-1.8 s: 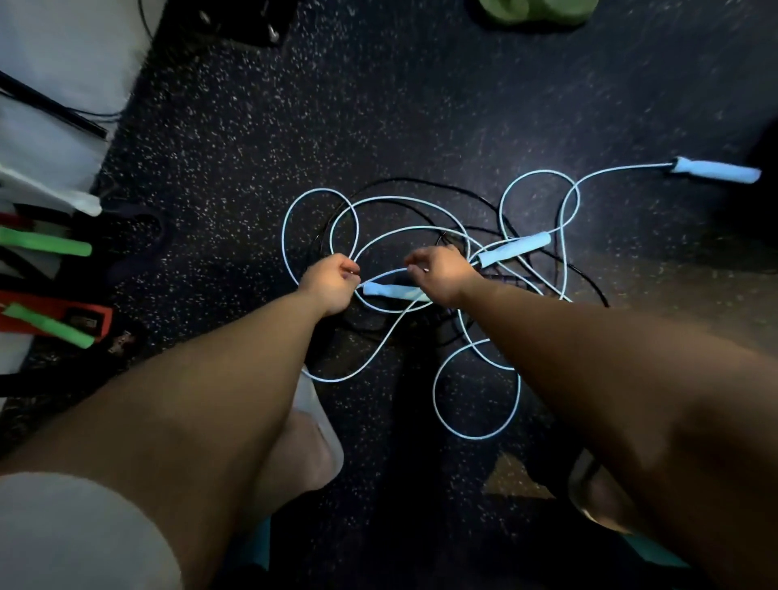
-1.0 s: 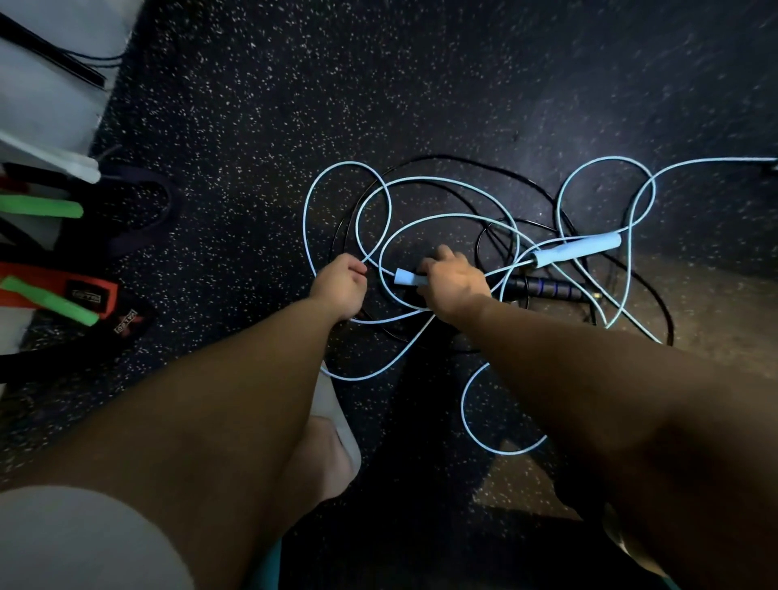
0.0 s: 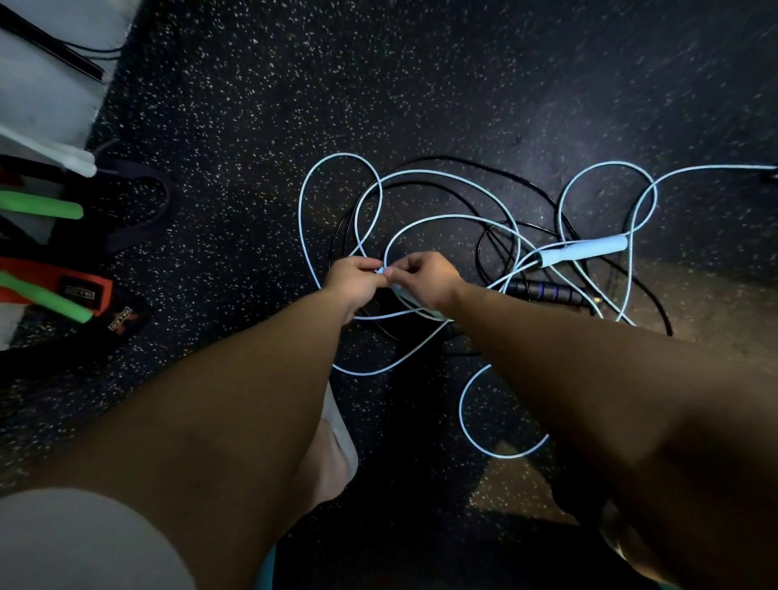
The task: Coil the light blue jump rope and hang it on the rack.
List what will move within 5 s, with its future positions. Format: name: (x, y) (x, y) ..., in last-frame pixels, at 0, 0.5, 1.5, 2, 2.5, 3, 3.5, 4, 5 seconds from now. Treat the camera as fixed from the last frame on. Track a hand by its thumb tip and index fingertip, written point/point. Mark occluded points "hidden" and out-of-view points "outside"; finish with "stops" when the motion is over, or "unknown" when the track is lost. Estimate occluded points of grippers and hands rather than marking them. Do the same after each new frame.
light blue jump rope: (399, 290) (410, 297) (444, 273) outside hidden outside (740, 244) hidden hidden
left hand: (393, 282)/(385, 268) (390, 272)/(388, 254) (605, 112)/(636, 185) unknown
right hand: (386, 272)/(393, 278) (408, 265)/(409, 262) (639, 113)/(626, 103) unknown

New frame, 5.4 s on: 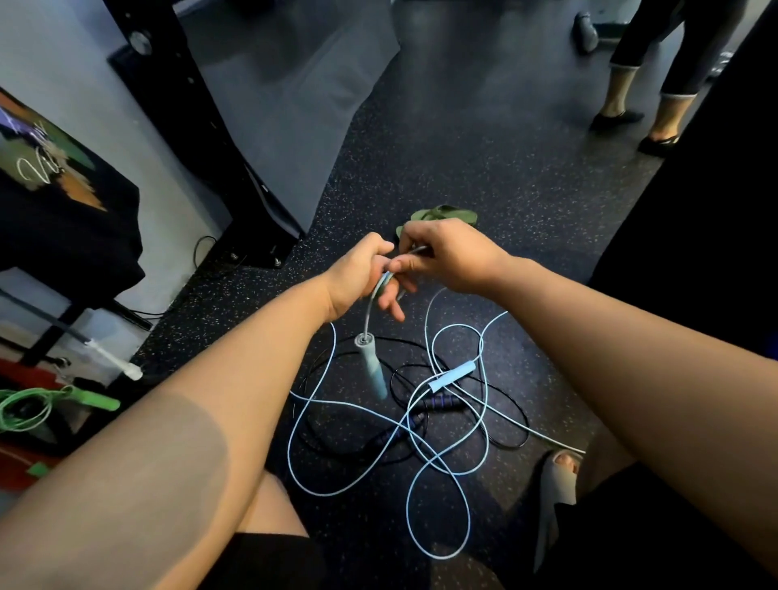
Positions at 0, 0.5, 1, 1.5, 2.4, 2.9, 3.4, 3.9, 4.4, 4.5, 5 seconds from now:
light blue jump rope: (381, 285) (382, 252) (363, 248) (384, 277) (383, 251) (363, 251) (389, 279) (397, 277) (359, 229) (355, 231) (379, 282)
left hand: (389, 243)/(402, 285) (352, 208)/(405, 231) (344, 203)/(387, 226) (399, 241)/(399, 296) (341, 196)/(399, 230) (335, 198)/(385, 226) (364, 203)/(416, 303) (342, 184)/(411, 277) (266, 170)/(365, 201) (266, 170)/(359, 202) (361, 207)/(418, 282)
right hand: (391, 264)/(410, 261) (406, 259)/(413, 286) (392, 287)/(403, 302) (388, 277)/(410, 278) (410, 263)/(420, 300) (392, 287)/(404, 305) (394, 283)/(413, 266) (410, 256)/(431, 278) (417, 309)/(425, 329) (412, 315)/(423, 335) (393, 264)/(408, 272)

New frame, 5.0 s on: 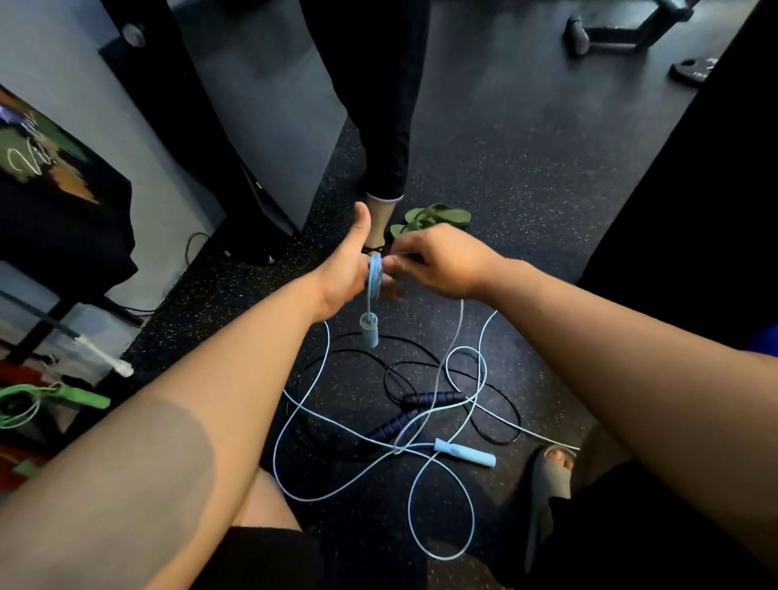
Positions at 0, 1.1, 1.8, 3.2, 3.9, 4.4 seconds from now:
light blue jump rope: (374, 276) (346, 230) (385, 283) (377, 262) (401, 273) (375, 238)
left hand: (358, 201)/(413, 277) (269, 167)/(351, 199) (364, 201)/(399, 286) (363, 194)/(401, 279) (346, 182)/(414, 272) (297, 167)/(390, 217)
right hand: (388, 259)/(403, 266) (395, 296)/(403, 316) (387, 264)/(406, 255) (385, 281)/(410, 290) (412, 237)/(442, 257) (404, 270)/(407, 293)

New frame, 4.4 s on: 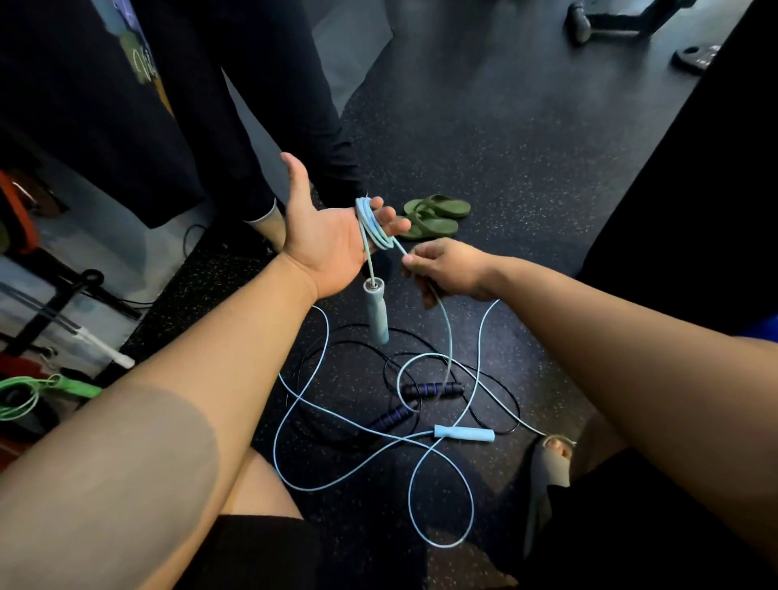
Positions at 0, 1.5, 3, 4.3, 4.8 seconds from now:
light blue jump rope: (373, 226) (389, 239) (406, 274) (378, 247) (391, 272)
left hand: (293, 152)/(388, 205) (310, 155)/(404, 228) (363, 173)/(421, 275) (359, 175)/(417, 253) (373, 189)/(428, 279)
right hand: (403, 259)/(407, 282) (413, 237)/(420, 273) (413, 235)/(445, 249) (396, 267)/(417, 273) (394, 266)/(404, 261)

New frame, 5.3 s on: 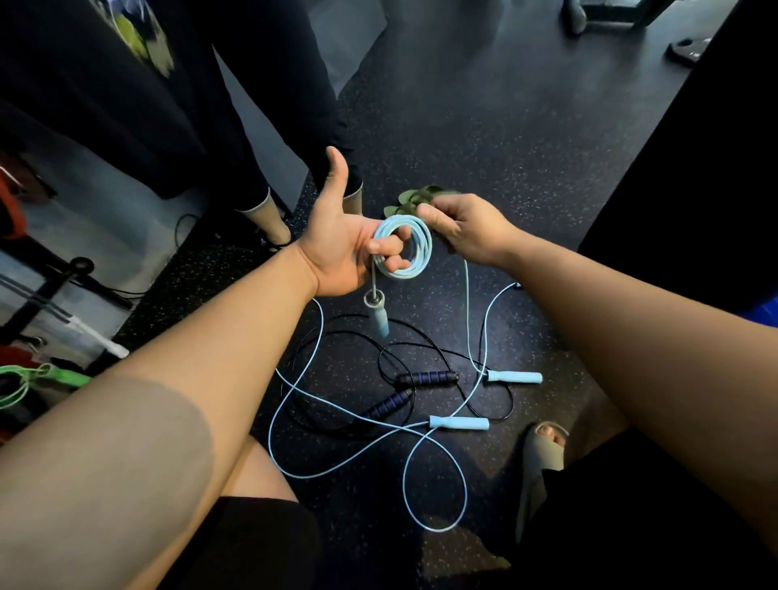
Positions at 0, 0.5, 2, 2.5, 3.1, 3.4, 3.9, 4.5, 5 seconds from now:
light blue jump rope: (401, 247) (396, 221) (365, 209) (345, 212) (399, 252) (402, 241) (370, 202) (394, 256) (402, 249)
left hand: (338, 148)/(411, 244) (318, 135)/(417, 217) (264, 119)/(386, 178) (295, 137)/(369, 194) (364, 160)/(425, 250) (340, 151)/(422, 240) (305, 132)/(386, 184) (387, 196)/(423, 285) (345, 159)/(406, 248)
right hand: (417, 208)/(443, 234) (423, 192)/(419, 237) (406, 254)/(411, 278) (378, 268)/(404, 279) (397, 230)/(418, 220) (411, 219)/(419, 248) (405, 276)/(410, 287) (400, 265)/(418, 257) (410, 217)/(429, 241)

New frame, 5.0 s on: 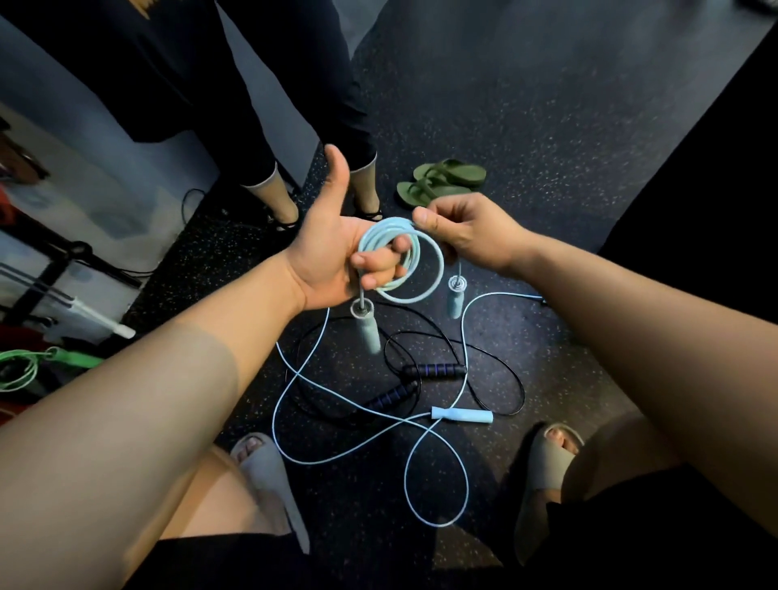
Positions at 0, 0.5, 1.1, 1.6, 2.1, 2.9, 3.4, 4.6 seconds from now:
light blue jump rope: (399, 255) (359, 206) (380, 277) (383, 304) (407, 252) (377, 257) (370, 261) (178, 288)
left hand: (330, 152)/(402, 258) (260, 125)/(368, 166) (372, 180)/(411, 249) (401, 203)/(422, 299) (399, 271)/(409, 246) (362, 239)/(380, 224) (358, 248)/(374, 231) (171, 286)/(175, 266)
right hand: (411, 215)/(432, 243) (384, 271)/(395, 284) (377, 302)/(364, 266) (374, 315)/(379, 276) (409, 249)/(408, 236) (391, 256)/(386, 258) (415, 255)/(394, 255) (178, 263)/(173, 272)

